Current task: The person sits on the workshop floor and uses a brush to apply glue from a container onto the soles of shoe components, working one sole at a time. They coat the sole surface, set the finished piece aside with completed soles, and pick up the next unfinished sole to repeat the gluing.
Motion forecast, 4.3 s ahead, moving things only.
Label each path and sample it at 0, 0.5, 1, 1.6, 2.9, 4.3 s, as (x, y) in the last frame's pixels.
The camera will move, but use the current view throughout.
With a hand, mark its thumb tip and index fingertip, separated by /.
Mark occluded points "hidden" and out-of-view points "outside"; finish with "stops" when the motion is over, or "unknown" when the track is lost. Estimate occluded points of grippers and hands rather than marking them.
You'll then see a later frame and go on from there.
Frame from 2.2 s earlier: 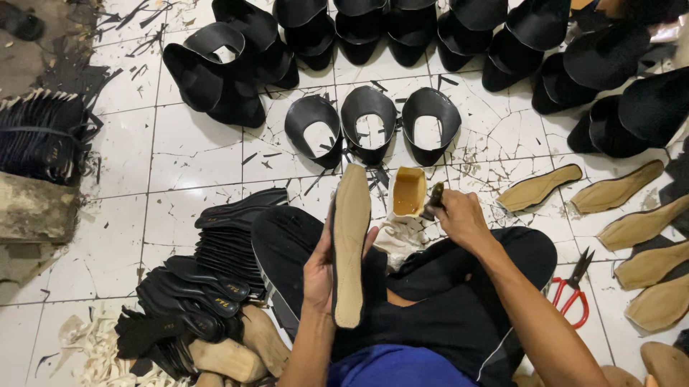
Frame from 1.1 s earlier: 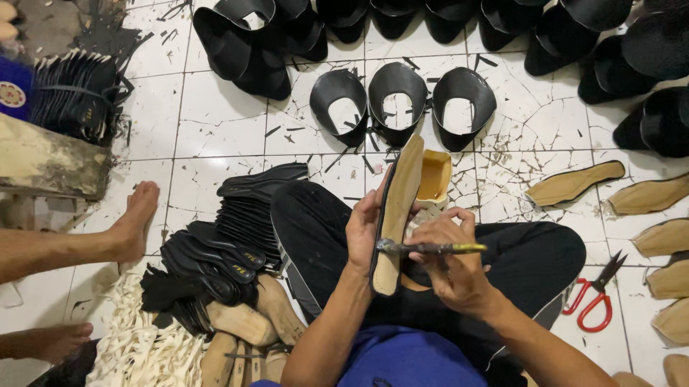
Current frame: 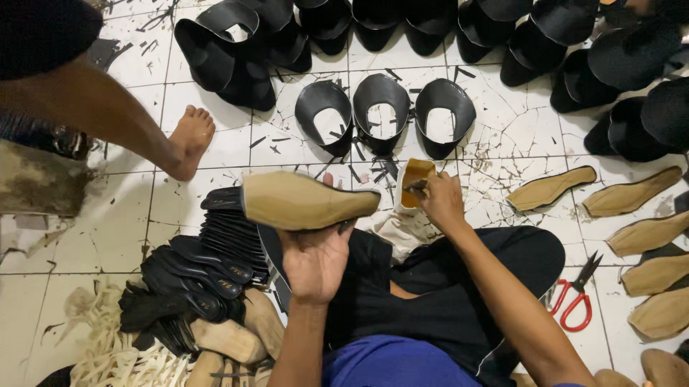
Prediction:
glue brush: (418, 188) (457, 178) (443, 188) (397, 276) (398, 256) (579, 230)
tan insole with black edge: (307, 202) (351, 236) (373, 239) (370, 226) (364, 214) (523, 168)
left hand: (283, 222)/(312, 181) (327, 234)/(348, 198) (351, 242)/(382, 201) (350, 216)/(367, 181) (346, 207)/(363, 176) (542, 160)/(542, 141)
right hand: (414, 193)/(418, 187) (439, 190)/(438, 184) (423, 195)/(420, 188) (382, 277)/(378, 267) (399, 248)/(392, 239) (565, 229)/(602, 222)

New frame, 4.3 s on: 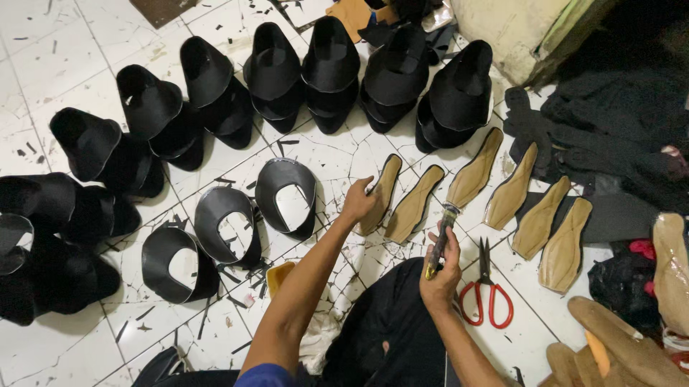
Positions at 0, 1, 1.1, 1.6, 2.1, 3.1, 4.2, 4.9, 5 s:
glue brush: (439, 243) (415, 237) (414, 235) (415, 233) (412, 238) (397, 250) (305, 292) (242, 359) (244, 383)
open black shoe upper: (286, 197) (281, 192) (264, 189) (249, 188) stops
left hand: (382, 188)/(375, 169) (295, 216)/(282, 203) (283, 209)/(270, 201) (240, 251)/(223, 232) outside outside outside outside/(221, 356) outside/(220, 350)
right hand: (430, 247)/(450, 227) (414, 247)/(422, 219) (413, 245)/(420, 217) (412, 243)/(421, 216) (406, 251)/(416, 230) (390, 252)/(395, 237) (303, 301)/(304, 291) (230, 378)/(220, 371) outside

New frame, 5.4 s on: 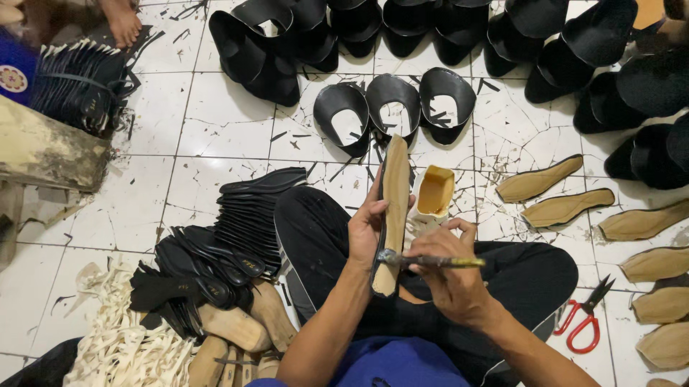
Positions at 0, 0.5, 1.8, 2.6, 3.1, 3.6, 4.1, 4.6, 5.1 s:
glue brush: (431, 261) (417, 323) (453, 200) (444, 217) (401, 290) (410, 283) (551, 222) (574, 251) (571, 249)
tan insole with black edge: (392, 215) (385, 207) (357, 238) (397, 229) (381, 219) (374, 211) (410, 173) (491, 159) (504, 161)
left hand: (381, 204)/(386, 168) (378, 191)/(383, 162) (326, 223)/(361, 202) (363, 204)/(408, 187) (366, 203)/(384, 172) (354, 195)/(386, 179) (394, 161)/(417, 156) (511, 142)/(514, 137) (509, 148)/(517, 129)
right hand: (412, 264)/(410, 255) (403, 300)/(394, 286) (445, 205)/(452, 202) (422, 225)/(418, 215) (394, 293)/(389, 282) (402, 268)/(398, 258) (527, 221)/(527, 214) (559, 243)/(559, 239) (555, 242)/(557, 238)

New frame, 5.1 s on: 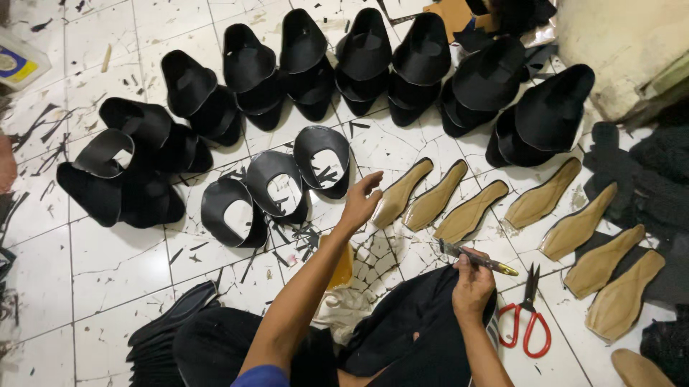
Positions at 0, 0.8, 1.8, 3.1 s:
glue brush: (478, 258) (409, 244) (412, 244) (416, 241)
left hand: (382, 189)/(383, 167) outside outside outside
right hand: (462, 257)/(464, 251) (397, 241)/(401, 235) (399, 242)/(403, 239) (400, 240)/(406, 238)

